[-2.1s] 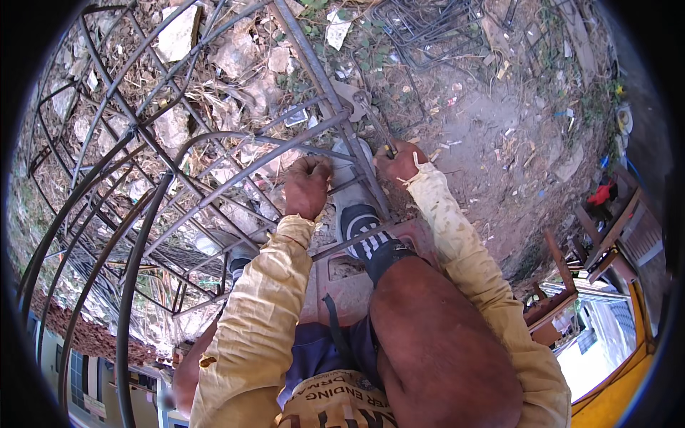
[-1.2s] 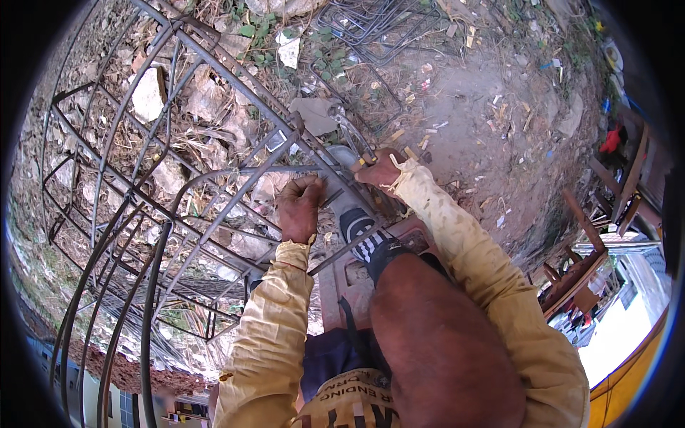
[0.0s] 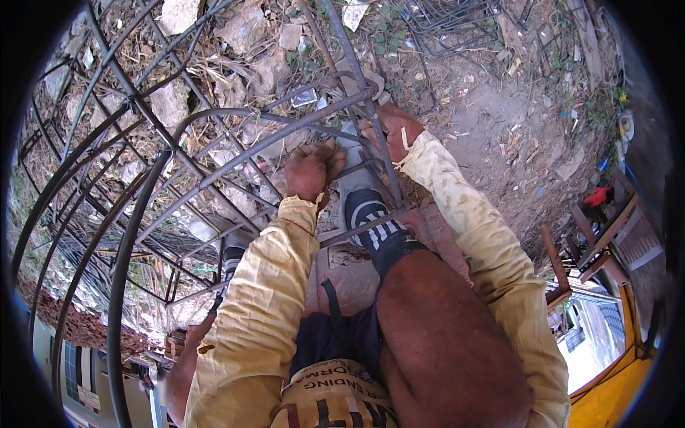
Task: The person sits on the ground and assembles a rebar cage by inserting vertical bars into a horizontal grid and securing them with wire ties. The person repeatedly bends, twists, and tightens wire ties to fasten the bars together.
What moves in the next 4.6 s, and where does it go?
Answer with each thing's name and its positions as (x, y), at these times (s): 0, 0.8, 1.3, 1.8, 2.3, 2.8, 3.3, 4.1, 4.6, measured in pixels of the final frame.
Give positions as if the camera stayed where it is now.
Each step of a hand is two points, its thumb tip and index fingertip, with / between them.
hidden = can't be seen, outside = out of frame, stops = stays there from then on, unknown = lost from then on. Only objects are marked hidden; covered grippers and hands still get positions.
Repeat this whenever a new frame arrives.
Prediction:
metal tie-wire pincers: (366, 105) (368, 118) (370, 117) (373, 120) (374, 118) (383, 114) (392, 107) (386, 104) (386, 107)
thin tie wire: (342, 144) (356, 131) (358, 125) (359, 123) (361, 138) (364, 129) stops
left hand: (329, 143)/(331, 147) (353, 123)/(348, 130) (352, 117)/(354, 124) (358, 125)/(352, 116) (355, 138)/(350, 145) (366, 133)/(358, 142) stops
right hand: (369, 133)/(369, 122) (369, 135)/(375, 122) (371, 141)/(376, 130) (370, 137)/(371, 124) (368, 134)/(375, 122) (376, 136)/(374, 121) (376, 136)/(383, 127) (369, 132)/(370, 122) (369, 132)/(376, 126)

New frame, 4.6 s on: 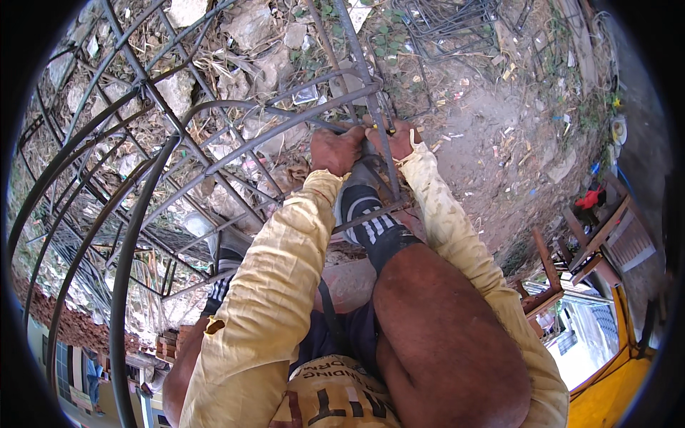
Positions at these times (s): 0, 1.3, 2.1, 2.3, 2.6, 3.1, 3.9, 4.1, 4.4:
metal tie-wire pincers: (383, 107) (369, 105) (370, 104) (369, 104) (370, 105) (381, 88) stops
left hand: (359, 130)/(355, 137) (338, 124)/(346, 123) (318, 114)/(329, 114) (341, 120)/(347, 119) (341, 124)/(345, 124) (344, 122)/(341, 119) (347, 121)/(350, 123) (342, 120)/(345, 120) (348, 125)/(350, 121)
right hand: (367, 131)/(373, 126) (360, 130)/(363, 118) (360, 131)/(360, 115) (360, 131)/(359, 115) (360, 131)/(361, 114) (368, 118)/(371, 107) (371, 129)/(375, 114) stops

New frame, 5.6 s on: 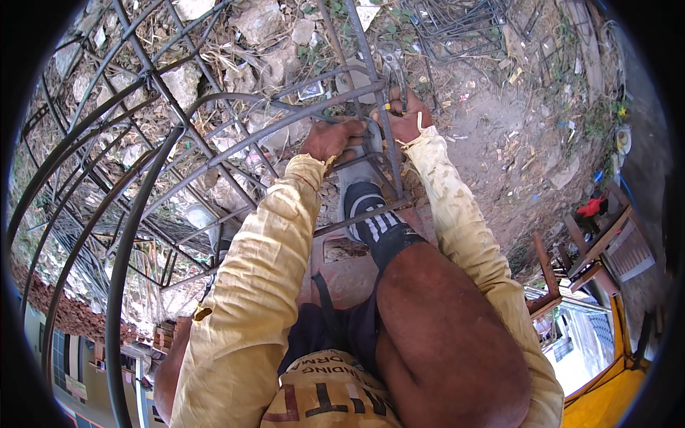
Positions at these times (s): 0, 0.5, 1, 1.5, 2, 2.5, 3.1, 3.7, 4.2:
metal tie-wire pincers: (394, 83) (399, 102) (396, 127) (434, 111) (411, 142) (414, 141) (401, 139) (401, 140) (419, 142)
thin tie wire: (366, 123) (371, 127) (375, 129) (375, 130) (373, 139) stops
left hand: (356, 129)/(363, 124) (372, 127)/(368, 129) (371, 128)/(369, 127) (372, 128)/(367, 127) (367, 143)/(364, 133) stops
right hand: (376, 114)/(389, 101) (394, 131)/(400, 119) (387, 154)/(391, 141) (445, 136)/(435, 104) (443, 167)/(416, 134) (436, 164)/(423, 132) (404, 148)/(422, 132) (423, 155)/(420, 133) (443, 124)/(432, 108)

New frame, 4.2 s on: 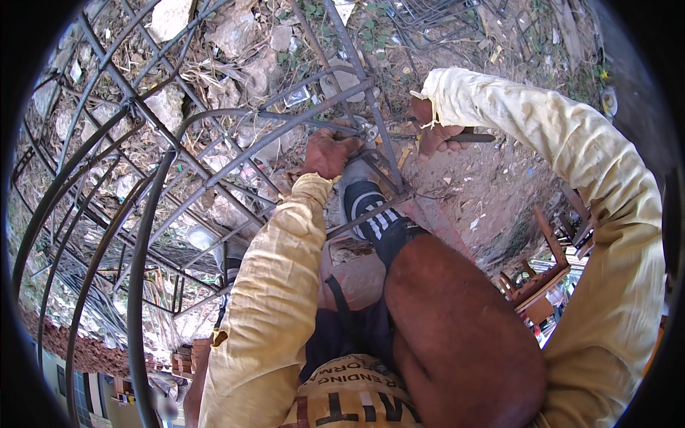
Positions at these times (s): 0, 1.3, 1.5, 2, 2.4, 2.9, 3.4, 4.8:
metal tie-wire pincers: (412, 134) (414, 133) (388, 141) (381, 151) (415, 136) (415, 142) (419, 142) (505, 278)
left hand: (361, 142)/(356, 130) (356, 143)/(350, 138) (340, 139)/(341, 135) (306, 146)/(313, 129) (337, 134)/(340, 135) (349, 133)/(352, 135) (358, 134)/(356, 137) (425, 379)/(443, 297)
right hand: (434, 113)/(420, 98) (427, 130)/(428, 115) (412, 123)/(419, 108) (389, 137)/(399, 123) (441, 145)/(438, 147) (422, 145)/(447, 167) (441, 170)/(445, 158) (575, 265)/(562, 268)

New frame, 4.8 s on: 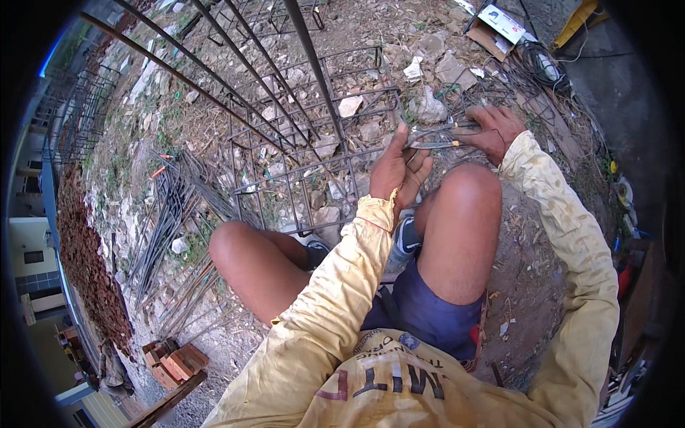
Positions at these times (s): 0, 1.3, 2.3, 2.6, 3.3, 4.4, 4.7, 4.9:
metal tie-wire pincers: (437, 139) (384, 172) (389, 161) (384, 166) (397, 173) (391, 162) stops
rebar cage with upright bars: (316, 155) (324, 161) stops
left hand: (403, 128)/(414, 136) (359, 226)/(365, 219) (370, 227)/(372, 217) (371, 227)/(373, 217) (364, 225)/(364, 218) (370, 225)/(371, 223) (367, 231)/(365, 229) (360, 223)/(363, 225)
right hand: (481, 145)/(463, 137) (393, 191)/(397, 184) (387, 179)/(397, 164) (392, 164)/(398, 154) (397, 176)/(408, 176) (398, 173)/(405, 164) (390, 162)/(400, 163) (391, 161)/(403, 160)

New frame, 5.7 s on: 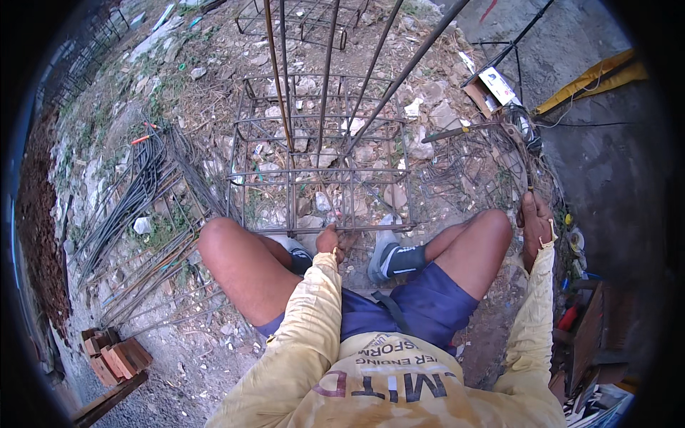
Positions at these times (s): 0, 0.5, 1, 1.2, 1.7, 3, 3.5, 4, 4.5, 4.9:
metal tie-wire pincers: (530, 182) (631, 254) (607, 255) (599, 260) (578, 241) (430, 163) (406, 192) (484, 170) (599, 164) hidden
rebar cage with upright bars: (321, 166) (323, 164) (324, 162) (332, 166) (331, 162) (387, 135) (406, 117) (381, 140) (372, 169) (352, 172)
left hand: (334, 223)/(339, 225) (338, 222)/(341, 223) (335, 221)/(337, 223) (345, 221)/(352, 224) (340, 191)/(340, 193) (315, 11)/(307, 26) (320, 12)/(322, 36) (338, 17)/(329, 31) outside/(340, 2) outside
right hand: (531, 195)/(524, 211) (625, 270)/(614, 256) (581, 248)/(576, 243) (577, 255)/(570, 253) (564, 238)/(554, 239) (429, 164)/(434, 169) (430, 173)/(432, 170) (504, 155)/(498, 156) (616, 133)/(607, 126) unknown

